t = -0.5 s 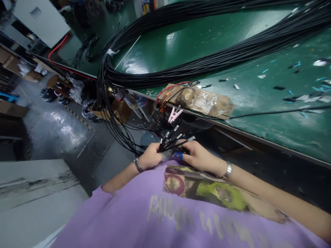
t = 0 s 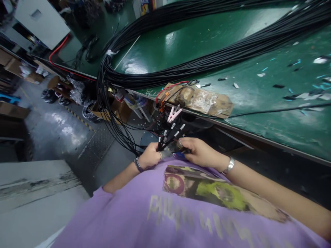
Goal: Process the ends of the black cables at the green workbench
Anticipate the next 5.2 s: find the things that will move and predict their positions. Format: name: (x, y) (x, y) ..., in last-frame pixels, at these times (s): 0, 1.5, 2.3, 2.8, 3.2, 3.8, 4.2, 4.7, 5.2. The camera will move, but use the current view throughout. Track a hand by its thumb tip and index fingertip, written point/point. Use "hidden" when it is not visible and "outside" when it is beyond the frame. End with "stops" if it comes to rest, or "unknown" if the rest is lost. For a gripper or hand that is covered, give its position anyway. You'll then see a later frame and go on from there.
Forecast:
left hand: (179, 157)/(170, 157) (176, 152)/(166, 156) (177, 150)/(167, 154) (177, 150)/(164, 155) (182, 162)/(175, 160) (181, 158)/(173, 159) (181, 161)/(176, 156) (173, 147)/(164, 154) (173, 147)/(164, 154)
right hand: (183, 155)/(181, 157) (175, 144)/(175, 142) (176, 148)/(177, 142) (174, 147)/(178, 141) (175, 154)/(176, 150) (172, 147)/(175, 142) (179, 150)/(177, 148) (181, 142)/(182, 138) (177, 146)/(178, 140)

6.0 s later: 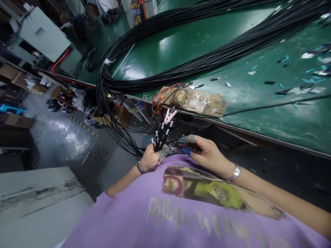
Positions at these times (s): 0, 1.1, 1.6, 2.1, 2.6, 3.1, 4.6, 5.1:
bunch of black cable ends: (160, 141) (161, 141) (162, 143) (164, 146) (164, 147) (163, 145) (161, 149) (159, 147)
left hand: (171, 148)/(163, 157) (174, 151)/(163, 157) (176, 153)/(165, 158) (180, 158)/(169, 161) (180, 158)/(176, 157) (180, 156)/(171, 157) (174, 160)/(170, 161) (172, 158)/(167, 160)
right hand: (187, 149)/(180, 146) (188, 152)/(177, 149) (186, 150)/(176, 149) (176, 150)/(175, 148) (175, 148)/(175, 143) (176, 155)/(177, 152) (179, 145)/(179, 143) (174, 152)/(170, 148)

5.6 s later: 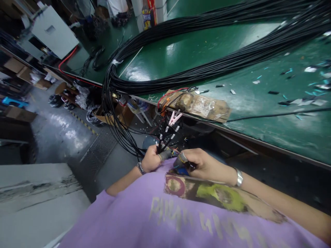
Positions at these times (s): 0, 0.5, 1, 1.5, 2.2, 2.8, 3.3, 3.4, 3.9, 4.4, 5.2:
left hand: (177, 154)/(170, 156) (178, 159)/(167, 160) (178, 159)/(167, 160) (176, 159)/(167, 161) (173, 148)/(165, 156) (174, 153)/(165, 156) (172, 153)/(163, 157) (172, 153)/(164, 157) (173, 155)/(165, 158) (174, 157)/(163, 160) (171, 152)/(163, 157)
right hand: (181, 164)/(180, 168) (174, 152)/(174, 149) (177, 154)/(177, 151) (177, 152)/(178, 148) (177, 148)/(177, 143) (174, 148)/(174, 143) (175, 150)/(175, 145) (174, 150)/(175, 145) (174, 151)/(175, 145) (173, 153)/(173, 147) (179, 155)/(175, 152)

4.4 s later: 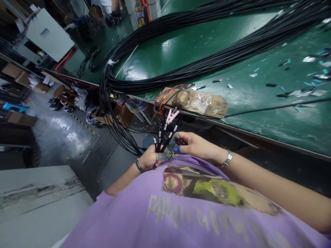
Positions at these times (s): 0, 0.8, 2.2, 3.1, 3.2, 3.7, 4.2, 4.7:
left hand: (173, 155)/(163, 159) (170, 151)/(163, 156) (167, 146)/(160, 153) (169, 148)/(161, 155) (168, 147)/(161, 154) (168, 150)/(162, 156) (171, 155)/(163, 159) (176, 155)/(169, 158)
right hand: (171, 151)/(172, 146) (178, 153)/(174, 150) (183, 149)/(174, 147) (173, 141)/(172, 138) (174, 139)/(174, 137) (171, 146)/(172, 141) (168, 144)/(172, 140) (172, 148)/(173, 140)

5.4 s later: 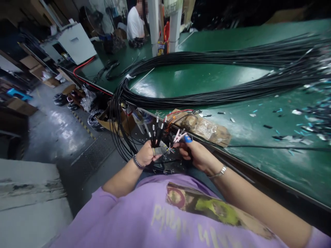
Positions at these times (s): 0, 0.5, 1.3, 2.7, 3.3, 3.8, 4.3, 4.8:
bunch of black cable ends: (156, 138) (160, 134) (162, 136) (166, 159) (171, 153) (165, 151) (160, 157) (167, 158)
left hand: (168, 149)/(165, 151) (171, 144)/(168, 146) (173, 147)/(168, 150) (175, 168)/(170, 176) (184, 165)/(174, 168) (179, 159)/(176, 160) (173, 163)/(167, 166) (178, 171)/(167, 171)
right hand: (183, 135)/(177, 147) (182, 130)/(177, 140) (184, 134)/(179, 143) (182, 166)/(182, 163) (184, 153)/(186, 164) (176, 166)/(178, 161) (179, 165)/(179, 163) (172, 164)/(179, 167)

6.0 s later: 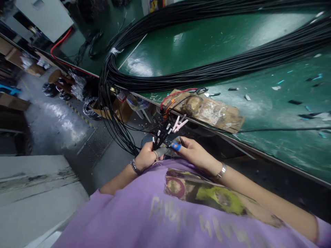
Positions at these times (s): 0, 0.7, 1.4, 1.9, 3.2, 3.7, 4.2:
left hand: (171, 149)/(162, 157) (166, 147)/(162, 151) (165, 148)/(161, 152) (169, 145)/(160, 152) (173, 156)/(163, 159) (171, 151)/(161, 156) (170, 147)/(160, 154)
right hand: (171, 144)/(175, 148) (170, 151)/(173, 157) (168, 151)/(176, 158) (168, 153)/(175, 158) (168, 148)/(176, 152) (175, 148)/(172, 150) (172, 146)/(172, 145)

